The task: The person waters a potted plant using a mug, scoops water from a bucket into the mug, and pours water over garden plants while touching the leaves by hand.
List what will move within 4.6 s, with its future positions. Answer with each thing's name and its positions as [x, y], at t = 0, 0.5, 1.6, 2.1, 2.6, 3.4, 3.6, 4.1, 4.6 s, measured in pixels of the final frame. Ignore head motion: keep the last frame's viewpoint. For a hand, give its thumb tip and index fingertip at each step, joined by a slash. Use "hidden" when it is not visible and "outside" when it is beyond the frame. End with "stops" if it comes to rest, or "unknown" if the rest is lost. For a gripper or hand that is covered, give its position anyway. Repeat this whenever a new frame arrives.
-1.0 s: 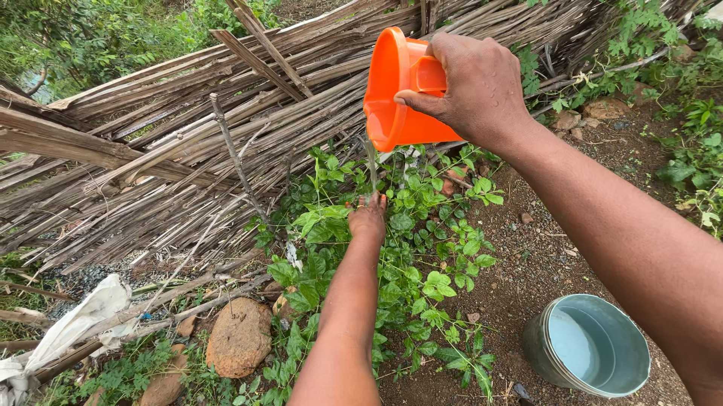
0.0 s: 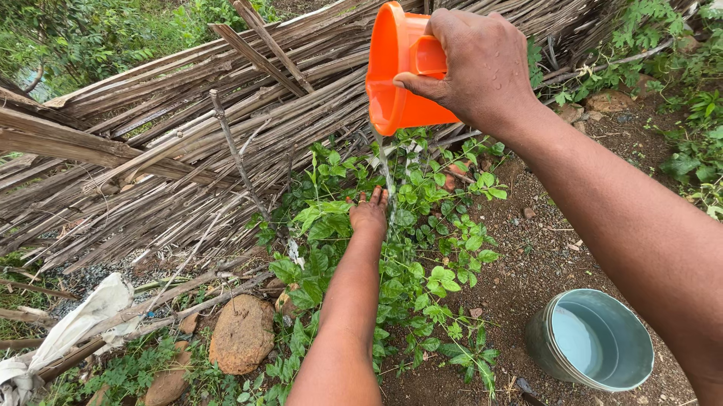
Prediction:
orange plastic mug: [413, 71] [409, 66] [403, 74] [402, 73] [406, 75] [428, 92] [430, 98] [425, 108] [425, 119]
left hand: [375, 217]/[386, 191] [377, 214]/[387, 188] [379, 206]/[388, 183] [377, 207]/[389, 182] [377, 208]/[389, 181] [373, 215]/[387, 187] [372, 220]/[385, 190] [370, 225]/[383, 194] [366, 236]/[378, 201]
right hand: [408, 82]/[446, 47] [401, 78]/[436, 42] [388, 87]/[423, 49] [380, 91]/[408, 51] [376, 95]/[406, 56] [397, 115]/[425, 81] [399, 124]/[424, 90] [393, 139]/[415, 106] [394, 160]/[416, 127]

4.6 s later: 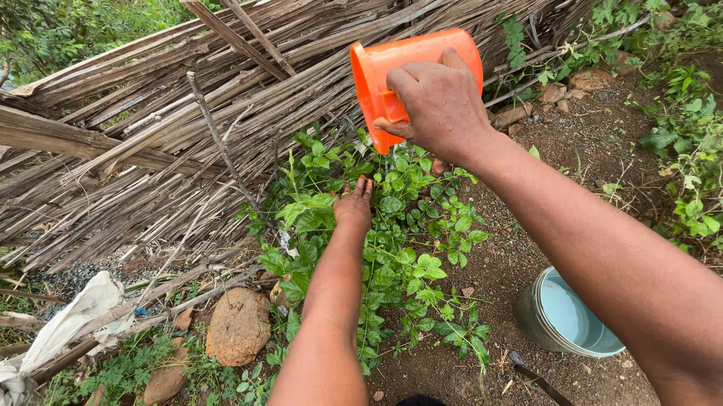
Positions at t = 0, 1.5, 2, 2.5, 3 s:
orange plastic mug: [411, 86] [572, 233] [692, 292] outside outside
left hand: [359, 215]/[369, 180] [395, 255]/[391, 246] [519, 319]/[509, 304] [552, 364]/[539, 342] [625, 341]/[603, 322]
right hand: [383, 129]/[403, 94] [589, 220]/[626, 220] outside outside outside

